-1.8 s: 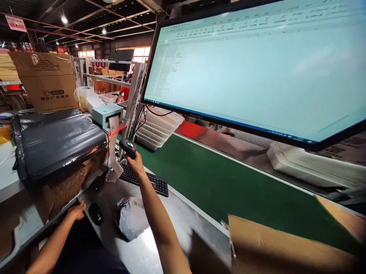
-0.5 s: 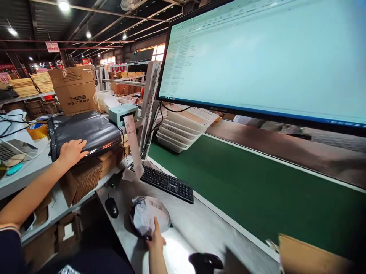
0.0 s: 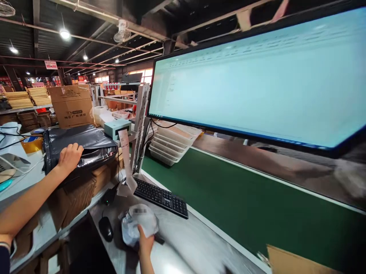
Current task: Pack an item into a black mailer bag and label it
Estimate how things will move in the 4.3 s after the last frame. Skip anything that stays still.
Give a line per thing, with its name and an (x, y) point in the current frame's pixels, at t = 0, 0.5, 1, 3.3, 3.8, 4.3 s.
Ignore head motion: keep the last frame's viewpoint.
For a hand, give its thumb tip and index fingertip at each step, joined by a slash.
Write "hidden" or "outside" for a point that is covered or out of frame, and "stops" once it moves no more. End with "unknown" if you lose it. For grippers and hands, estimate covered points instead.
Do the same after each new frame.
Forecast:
small grey-white wrapped parcel: hidden (151, 223) (155, 254) hidden hidden hidden
black mailer bag: (79, 142) (82, 153) (135, 202) (151, 243) (163, 230) (174, 232)
left hand: (82, 151)/(81, 152) (116, 174)/(118, 170) (151, 221)/(157, 219) (136, 213)/(138, 216) (149, 189)/(152, 191) (146, 193)/(149, 189)

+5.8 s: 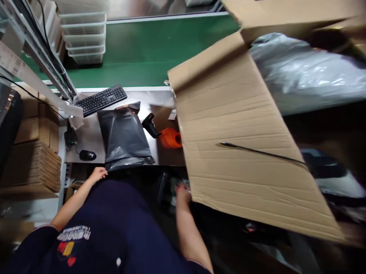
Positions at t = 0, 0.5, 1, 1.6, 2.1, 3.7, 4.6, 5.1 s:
black mailer bag: (124, 137) (124, 137) (124, 137) (126, 146) (126, 145) (121, 143) (124, 140) (121, 140)
left hand: (109, 172)/(107, 175) (99, 172)/(96, 175) (94, 163)/(99, 154) (100, 169)/(109, 160) (103, 167)/(112, 162) (98, 145)/(98, 153) (99, 137)/(98, 144) (99, 143)/(99, 143)

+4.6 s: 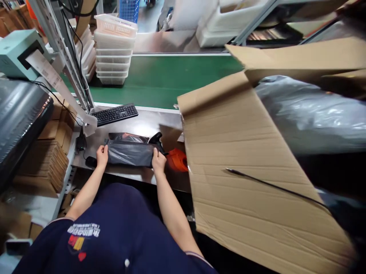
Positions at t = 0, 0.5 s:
right hand: (156, 148)/(154, 157) (148, 154)/(148, 158)

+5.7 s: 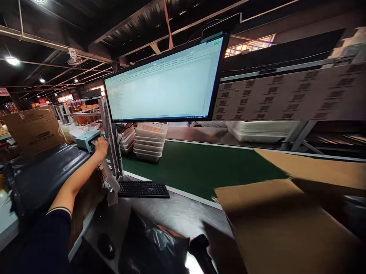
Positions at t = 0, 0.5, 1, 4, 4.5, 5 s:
white shipping label: (98, 146) (160, 251) hidden hidden hidden hidden
left hand: (104, 142)/(106, 143) (152, 262)/(150, 264) outside unknown

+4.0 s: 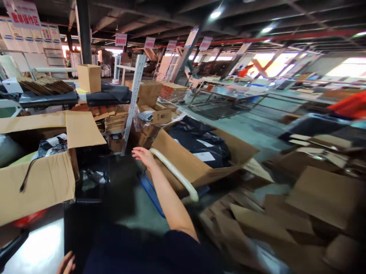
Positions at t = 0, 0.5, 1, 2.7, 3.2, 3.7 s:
black wrapped parcel with barcode stickers: hidden hidden hidden (21, 115) outside outside
large open cardboard box: (37, 164) (37, 164) (47, 153) (35, 148) (16, 163) (16, 163)
right hand: (135, 150)/(133, 149) (53, 141)/(49, 141) (39, 126)/(38, 124) (24, 118)/(13, 96) unknown

